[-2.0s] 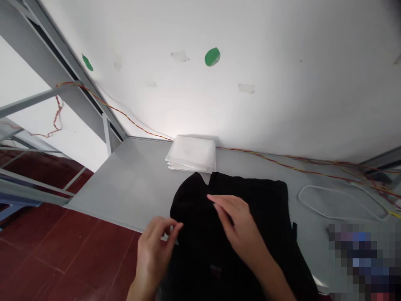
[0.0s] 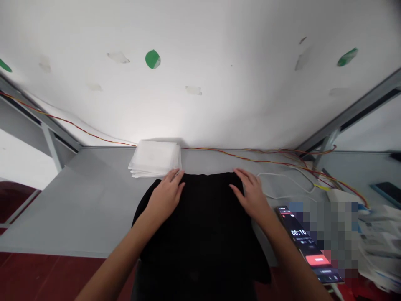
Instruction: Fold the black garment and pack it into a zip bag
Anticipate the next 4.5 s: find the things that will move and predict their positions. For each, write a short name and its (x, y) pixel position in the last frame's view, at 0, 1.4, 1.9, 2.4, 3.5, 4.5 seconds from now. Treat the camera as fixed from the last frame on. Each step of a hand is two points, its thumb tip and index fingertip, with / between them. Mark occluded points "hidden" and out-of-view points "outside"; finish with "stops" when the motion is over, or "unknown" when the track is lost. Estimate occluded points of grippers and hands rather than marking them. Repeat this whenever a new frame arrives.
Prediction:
black garment: (204, 217) (201, 241) (199, 238) (196, 223) (193, 221) (186, 216)
left hand: (186, 184)/(185, 172) (157, 258)/(168, 246) (150, 237)/(157, 231) (156, 206)/(151, 217) (142, 219)/(122, 214) (154, 212)/(154, 203)
right hand: (232, 184)/(230, 172) (251, 280)/(237, 250) (248, 223)/(246, 231) (239, 211)/(239, 212) (242, 213)/(235, 211) (194, 216)/(189, 199)

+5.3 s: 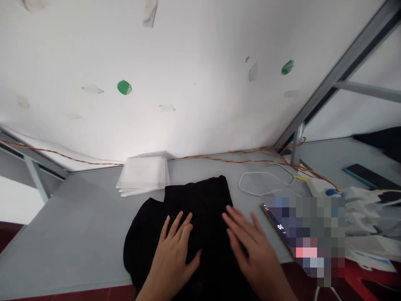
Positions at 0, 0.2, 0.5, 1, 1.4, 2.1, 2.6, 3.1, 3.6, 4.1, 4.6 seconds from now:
black garment: (204, 238) (194, 235) (188, 241) (189, 236) (189, 231) (218, 236) (214, 224) (204, 225) (203, 216) (195, 210) (195, 210)
frosted zip bag: (143, 173) (143, 173) (143, 173) (143, 173) (143, 173) (143, 173) (143, 173) (143, 173) (143, 173) (139, 178) (150, 205)
left hand: (194, 248)/(198, 226) (181, 247)/(181, 217) (169, 238)/(164, 234) (173, 238)/(167, 227) (156, 231)/(166, 227) (216, 238)/(220, 221) (214, 240)/(224, 227) (208, 251)/(218, 241) (156, 241)/(165, 231) (114, 182)/(115, 178) (129, 224)/(133, 214)
right hand: (228, 235)/(217, 215) (195, 250)/(190, 222) (195, 252)/(188, 227) (192, 249)/(184, 229) (199, 254)/(192, 230) (252, 245)/(245, 225) (229, 231)/(222, 212) (205, 220)/(201, 201) (204, 219)/(198, 202) (156, 179)/(161, 172) (175, 176)/(176, 169)

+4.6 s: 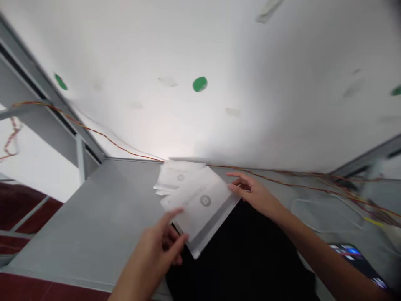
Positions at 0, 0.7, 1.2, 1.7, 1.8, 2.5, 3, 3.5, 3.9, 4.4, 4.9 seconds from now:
black garment: (263, 247) (287, 255) (285, 248) (284, 241) (289, 244) (317, 261) (288, 247) (277, 256) (267, 241) (261, 244) (249, 244)
frosted zip bag: (200, 209) (230, 223) (208, 243) (207, 241) (207, 242) (208, 242) (218, 240) (220, 239) (220, 241) (221, 241) (216, 243)
left hand: (186, 227)/(181, 215) (237, 250)/(232, 260) (229, 256)/(228, 270) (227, 255)/(226, 264) (227, 258)/(227, 268) (233, 270)/(236, 282) (237, 277)/(242, 287) (239, 279)/(242, 293) (243, 279)/(250, 293) (237, 279)/(251, 293) (233, 280)/(246, 290)
right hand: (231, 183)/(226, 175) (290, 240)/(289, 233) (281, 240)/(282, 218) (278, 253)/(267, 229) (284, 259)/(269, 234) (309, 269)/(279, 236) (285, 250)/(261, 218) (275, 263)/(254, 244) (260, 244)/(249, 224) (255, 250)/(239, 222) (241, 253)/(225, 223)

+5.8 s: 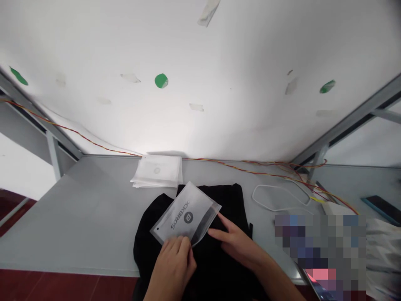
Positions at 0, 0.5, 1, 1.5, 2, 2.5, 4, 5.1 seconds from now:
black garment: (202, 227) (205, 229) (204, 222) (208, 221) (208, 223) (205, 221) (207, 233) (207, 236)
frosted zip bag: (186, 217) (191, 220) (195, 214) (204, 216) (203, 217) (202, 218) (206, 228) (206, 230)
left hand: (185, 247)/(191, 257) (196, 255)/(204, 263) (191, 250)/(195, 255) (190, 249)/(195, 257) (199, 258)/(204, 262) (200, 253)/(206, 255) (178, 244)/(198, 227) (189, 247)/(191, 222)
right hand: (209, 230)/(203, 206) (208, 218)/(204, 202) (205, 223)/(205, 202) (213, 228)/(215, 208) (228, 232)/(228, 211) (220, 223)/(214, 224) (233, 231)/(226, 213) (221, 256)/(225, 220)

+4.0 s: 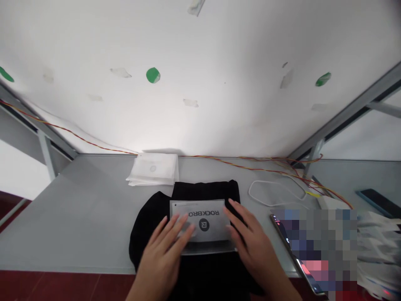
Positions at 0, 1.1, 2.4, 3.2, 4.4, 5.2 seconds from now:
black garment: (202, 232) (203, 234) (202, 171) stops
frosted zip bag: (202, 227) (202, 229) (201, 168) stops
black garment: hidden hidden (200, 227) (203, 229) (199, 251) (197, 247)
left hand: (173, 243)/(192, 226) (184, 246)/(186, 221) (181, 215)/(181, 195) (172, 214)/(176, 213) (161, 280)/(165, 263) (154, 230)/(156, 234)
right hand: (228, 229)/(221, 211) (217, 253)/(221, 217) (220, 209)/(218, 192) (236, 214)/(236, 212) (243, 280)/(236, 260) (249, 245)/(242, 245)

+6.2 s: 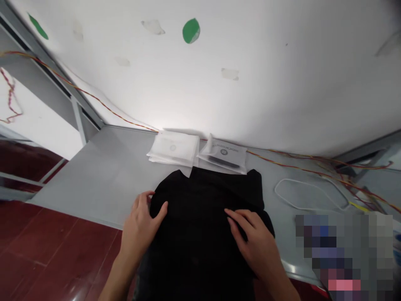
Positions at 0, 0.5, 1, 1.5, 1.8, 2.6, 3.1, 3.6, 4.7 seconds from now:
black garment: (204, 219) (201, 216) (202, 212) (216, 212) (224, 216) (209, 214) (207, 210) (205, 207) (215, 214)
left hand: (164, 201)/(154, 195) (159, 196)/(156, 196) (160, 197)/(156, 197) (196, 205)/(193, 208) (221, 220)/(226, 217) (172, 209)/(179, 203) (174, 212)/(177, 198) (175, 212)/(178, 197) (178, 206)/(177, 192)
right hand: (230, 221)/(224, 209) (217, 212)/(213, 195) (239, 213)/(235, 195) (228, 217)/(225, 199) (230, 217)/(228, 197) (193, 218)/(194, 195) (188, 209)/(203, 185) (194, 212)/(204, 190) (279, 226)/(287, 204)

